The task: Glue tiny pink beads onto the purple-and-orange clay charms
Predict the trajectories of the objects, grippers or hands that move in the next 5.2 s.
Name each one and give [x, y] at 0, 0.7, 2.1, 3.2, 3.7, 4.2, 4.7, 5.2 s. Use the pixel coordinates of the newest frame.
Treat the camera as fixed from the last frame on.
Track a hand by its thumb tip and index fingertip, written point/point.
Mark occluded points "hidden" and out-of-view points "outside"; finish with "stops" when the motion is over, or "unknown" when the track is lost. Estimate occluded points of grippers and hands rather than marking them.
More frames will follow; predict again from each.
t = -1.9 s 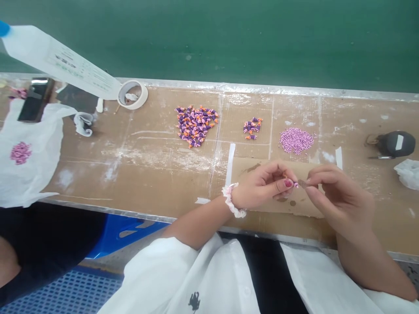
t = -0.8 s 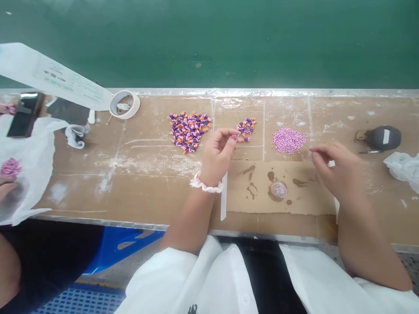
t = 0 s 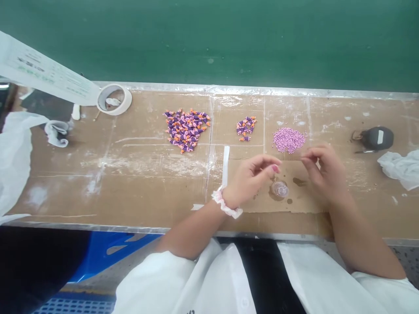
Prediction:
purple-and-orange clay charm: hidden hidden hidden [253, 138] [259, 145] [225, 129] [194, 124] [277, 166]
thin metal applicator pin: [299, 158] [297, 189] hidden [286, 190] [285, 191] [287, 190] [292, 188] [296, 186]
left hand: [280, 168]/[280, 167] [299, 192]/[293, 192] [203, 131]/[200, 130] [253, 141]/[245, 151] [267, 150]/[261, 160] [232, 131]/[232, 136] [197, 124]/[192, 113] [281, 162]/[276, 165]
right hand: [301, 160]/[301, 163] [297, 190]/[299, 191] [310, 189]/[315, 198] [292, 191]/[300, 199] [292, 190]/[297, 198] [293, 189]/[296, 196] [295, 191]/[298, 197] [300, 188]/[303, 193]

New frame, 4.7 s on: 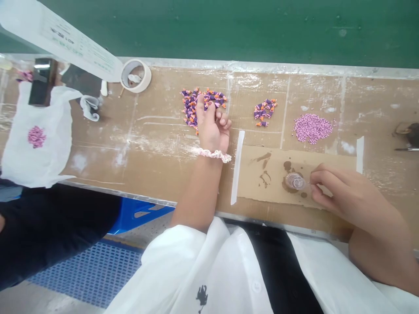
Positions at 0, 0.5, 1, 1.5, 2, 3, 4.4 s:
purple-and-orange clay charm: [209, 104] [297, 155] [310, 183] [311, 184] [312, 185] hidden hidden
thin metal applicator pin: [310, 181] [317, 179] [318, 184] [316, 186] [319, 168] [321, 144] [318, 176]
left hand: [213, 104]/[209, 91] [304, 150]/[296, 154] [316, 175]/[307, 175] [320, 177]/[308, 178] [322, 180]/[309, 180] [277, 117]/[273, 101] [321, 176]/[311, 181]
right hand: [313, 184]/[316, 191] [320, 182]/[324, 188] [319, 186]/[326, 191] [318, 188]/[321, 195] [317, 189]/[320, 196] [326, 147]/[321, 148] [318, 175]/[319, 176]

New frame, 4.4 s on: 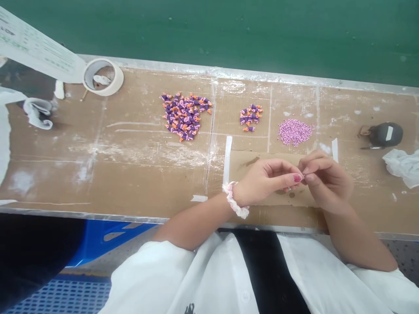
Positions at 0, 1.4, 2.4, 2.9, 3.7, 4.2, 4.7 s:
thin metal applicator pin: [304, 177] [310, 191] hidden hidden hidden hidden hidden
left hand: [306, 177]/[298, 182] [312, 194]/[303, 196] [306, 189]/[297, 193] stops
right hand: [304, 176]/[305, 177] [311, 195]/[312, 195] [357, 183]/[352, 183] [368, 188]/[358, 185] [369, 188]/[358, 186] [360, 186]/[356, 185] [356, 182]/[353, 184]

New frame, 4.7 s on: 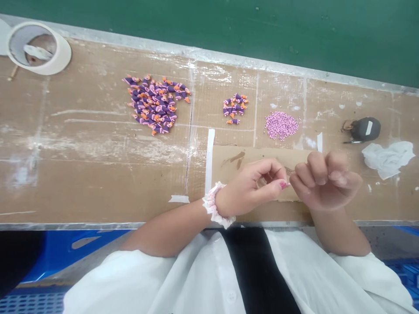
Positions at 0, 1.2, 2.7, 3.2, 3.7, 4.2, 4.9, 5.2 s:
thin metal applicator pin: hidden hidden hidden hidden [303, 150] [285, 178] [310, 184] [313, 185]
left hand: [290, 184]/[282, 188] [289, 182]/[280, 187] [285, 182]/[280, 186] [285, 181]/[279, 186] [285, 178]/[279, 183] [284, 180]/[278, 184] [248, 149]/[237, 117] [178, 113]/[140, 82]
right hand: [340, 179]/[337, 181] [348, 170]/[342, 161] [294, 144]/[334, 107] [295, 143]/[323, 112] [306, 158]/[304, 152] [284, 181]/[286, 183] [307, 180]/[313, 189] [312, 182]/[322, 194]

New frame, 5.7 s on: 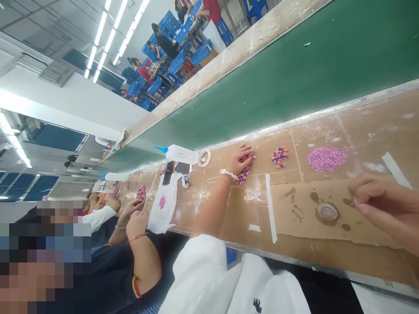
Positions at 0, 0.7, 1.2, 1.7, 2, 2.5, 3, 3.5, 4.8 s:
pile of purple-and-orange clay charms: [244, 167] [248, 188] [255, 200] [257, 204] [249, 196] stops
purple-and-orange clay charm: hidden hidden hidden hidden [269, 184] [317, 206] [310, 203] [321, 212] [304, 192]
thin metal applicator pin: [353, 204] [352, 206] [354, 210] [352, 209] [350, 209] [342, 210] [335, 212] [328, 213] [332, 208]
left hand: [250, 159]/[252, 151] [250, 180]/[254, 176] [256, 193]/[260, 189] [260, 190]/[262, 193] [273, 182]/[272, 186] [318, 207]/[319, 209] [315, 206]/[318, 209] [328, 217]/[328, 221] [304, 194]/[305, 189]
right hand: [354, 198]/[367, 214] [354, 203]/[364, 216] [354, 204]/[366, 219] [354, 205]/[366, 219] [350, 206]/[360, 218] [328, 221]/[331, 232] [329, 223]/[328, 230] [333, 211]/[332, 218] [339, 209]/[344, 216]

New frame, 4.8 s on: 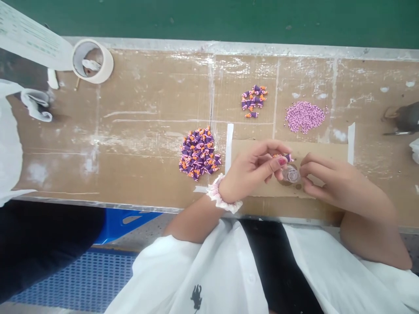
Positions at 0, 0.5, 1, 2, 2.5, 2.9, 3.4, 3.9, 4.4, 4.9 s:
purple-and-orange clay charm: [288, 158] [283, 160] [297, 181] [296, 183] [295, 184] [295, 183] [293, 181] [296, 180] [298, 175] [249, 88]
thin metal applicator pin: [299, 175] [296, 174] [307, 182] [303, 185] [302, 186] [301, 184] [300, 183] [303, 177] [326, 167] [309, 133]
left hand: [289, 160]/[288, 154] [295, 161]/[283, 161] [304, 176]/[294, 180] [310, 184]/[292, 181] [309, 181]/[292, 183] [307, 179]/[292, 182] [308, 179]/[291, 181] [299, 178]/[292, 178] [294, 171]/[292, 173] [263, 118]/[249, 97]
right hand: [305, 176]/[307, 183] [302, 178]/[307, 184] [308, 182]/[313, 188] [306, 180]/[308, 190] [306, 181]/[307, 192] [306, 181]/[306, 189] [302, 180]/[303, 187] [303, 182]/[306, 181] [329, 170]/[333, 176] [316, 137]/[310, 138]

